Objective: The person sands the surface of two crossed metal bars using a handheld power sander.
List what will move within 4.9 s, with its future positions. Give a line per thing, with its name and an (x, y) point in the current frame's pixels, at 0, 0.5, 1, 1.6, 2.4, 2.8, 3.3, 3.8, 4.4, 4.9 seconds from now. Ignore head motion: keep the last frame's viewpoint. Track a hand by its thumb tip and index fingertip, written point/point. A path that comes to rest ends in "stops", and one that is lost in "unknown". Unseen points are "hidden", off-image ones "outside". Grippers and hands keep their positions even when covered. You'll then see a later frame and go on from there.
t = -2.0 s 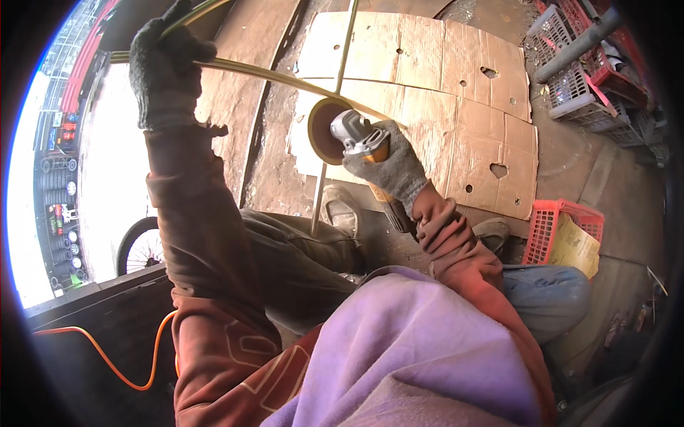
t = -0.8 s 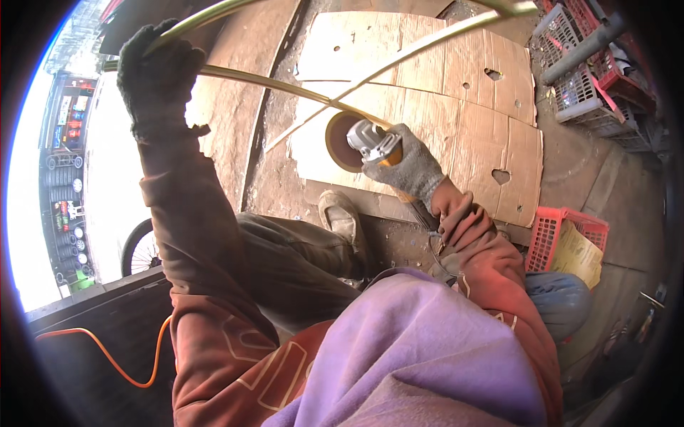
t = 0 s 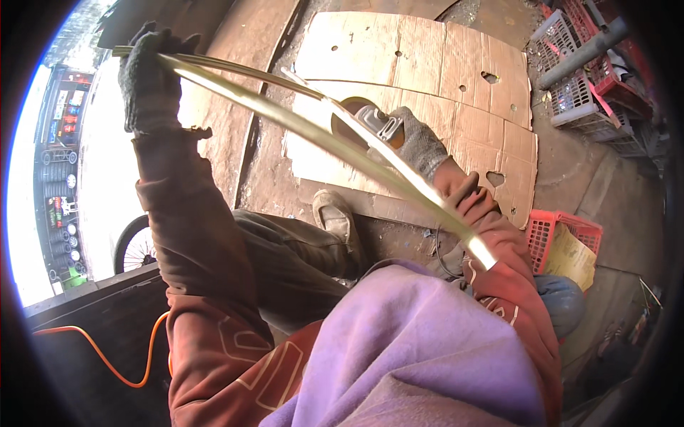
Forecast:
yellow angle grinder with sanding disc: (393, 144) (395, 140) (410, 130) (417, 143) (417, 141) (415, 139) (412, 141) (414, 150) (408, 156) (403, 165)
brass-colored crossed metal bar frame: (325, 99) (329, 95) (338, 88) (350, 84) (347, 84) (346, 88) (347, 92) (351, 89) (357, 80) (345, 94)
left hand: (157, 38)/(154, 26) (160, 36)/(168, 16) (184, 0)/outside outside outside outside outside outside outside outside
right hand: (374, 153)/(389, 122) (377, 154)/(392, 120) (385, 134)/(401, 103) (391, 134)/(403, 116) (392, 129)/(395, 109) (391, 129)/(401, 110) (387, 129)/(399, 112) (393, 135)/(403, 123) (392, 133)/(402, 126) (383, 143)/(394, 131)

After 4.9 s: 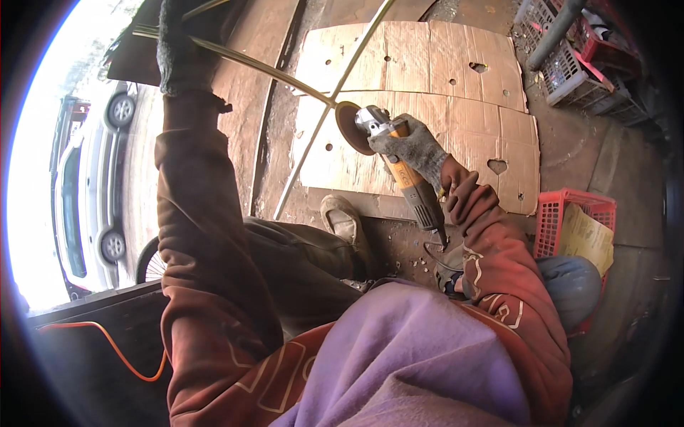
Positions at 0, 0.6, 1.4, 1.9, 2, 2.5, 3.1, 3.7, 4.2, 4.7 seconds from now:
yellow angle grinder with sanding disc: (395, 162) (402, 168) (366, 195) (380, 194) (355, 192) (358, 192) (346, 192) (441, 185) (462, 198) (459, 191)
brass-colored crossed metal bar frame: (330, 102) (328, 107) (308, 120) (296, 127) (296, 126) (296, 124) (296, 125) (318, 118) (318, 123) (331, 115)
left hand: (160, 6)/outside (177, 10)/(192, 2) (194, 57)/(189, 61) (188, 74)/(182, 76) (187, 67)/(181, 68) (180, 64)/(173, 70) (189, 74)/(186, 78) (165, 39)/(183, 31) (168, 20)/(193, 8) (183, 23)/(191, 8)
right hand: (372, 142)/(384, 132) (380, 147)/(390, 141) (360, 167)/(367, 165) (373, 162)/(381, 162) (354, 163)/(362, 161) (363, 160)/(367, 163) (349, 161)/(357, 161) (450, 169)/(433, 167) (470, 184)/(445, 185) (454, 178)/(457, 181)

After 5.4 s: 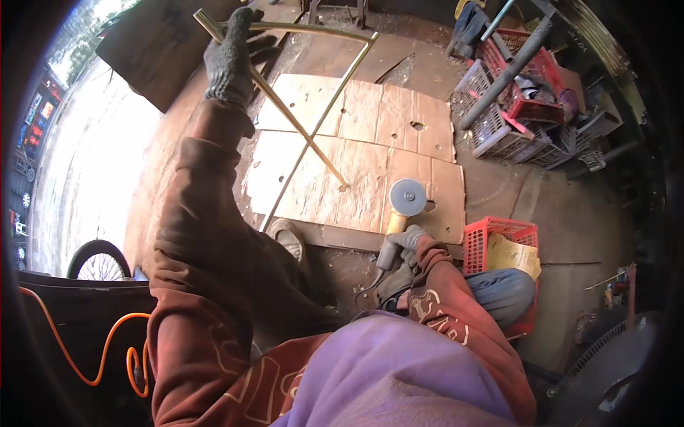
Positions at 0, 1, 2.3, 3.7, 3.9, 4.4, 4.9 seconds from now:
yellow angle grinder with sanding disc: (397, 223) (409, 252) (398, 225) (415, 210) (457, 203) (460, 234) (430, 273)
brass-colored crossed metal bar frame: (310, 140) (383, 208) (278, 173) (331, 156) (301, 155) (284, 122) (332, 115)
left hand: (242, 14)/(256, 17) outside (383, 79)/(361, 88) (400, 88)/(384, 88) (411, 130)/(400, 136) (297, 184)/(299, 175) (303, 191)/(314, 175)
right hand: (391, 237)/(400, 240) (507, 162)/(503, 131) (384, 236)/(382, 240) (426, 195)/(407, 190) (471, 201)/(453, 182) (475, 222)/(452, 201) (449, 249)/(419, 243)

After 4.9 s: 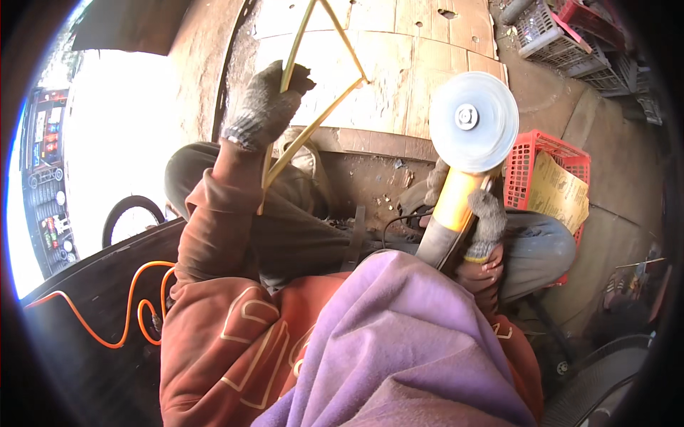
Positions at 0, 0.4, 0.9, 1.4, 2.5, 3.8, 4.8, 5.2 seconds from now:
yellow angle grinder with sanding disc: (456, 197) (443, 207) (382, 145) (376, 147) (389, 135) (352, 146) (359, 144) (369, 132)
brass-colored crossed metal bar frame: (313, 3) outside outside outside outside outside stops
left hand: (291, 96)/(304, 75) (295, 88)/(308, 74) (295, 56)/(291, 59) (289, 68)/(293, 59) (286, 49)/(288, 49) (258, 28)/(262, 40) stops
right hand: (484, 169)/(445, 155) (499, 167)/(432, 161) (356, 139)/(374, 110) (353, 128)/(370, 117) (368, 103)/(382, 105) (348, 116)/(359, 113) (359, 107)/(366, 110) (364, 101)/(367, 104)

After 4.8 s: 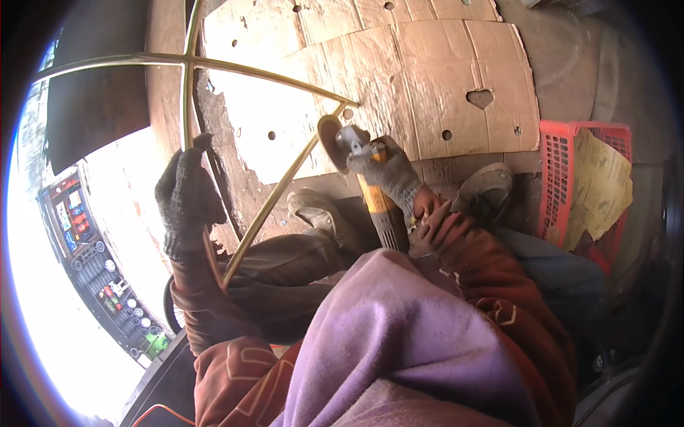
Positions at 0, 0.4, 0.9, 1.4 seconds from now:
yellow angle grinder with sanding disc: (370, 187) (377, 164) (375, 180) (363, 210)
brass-colored crossed metal bar frame: (188, 61) (186, 66) (185, 66) (202, 99)
left hand: (188, 148)/(206, 141) (188, 151)/(207, 145) (194, 149)/(207, 141) (209, 154)/(224, 145)
right hand: (354, 151)/(364, 144) (358, 132)/(364, 131) (353, 148)/(359, 143) (328, 195)/(347, 167)

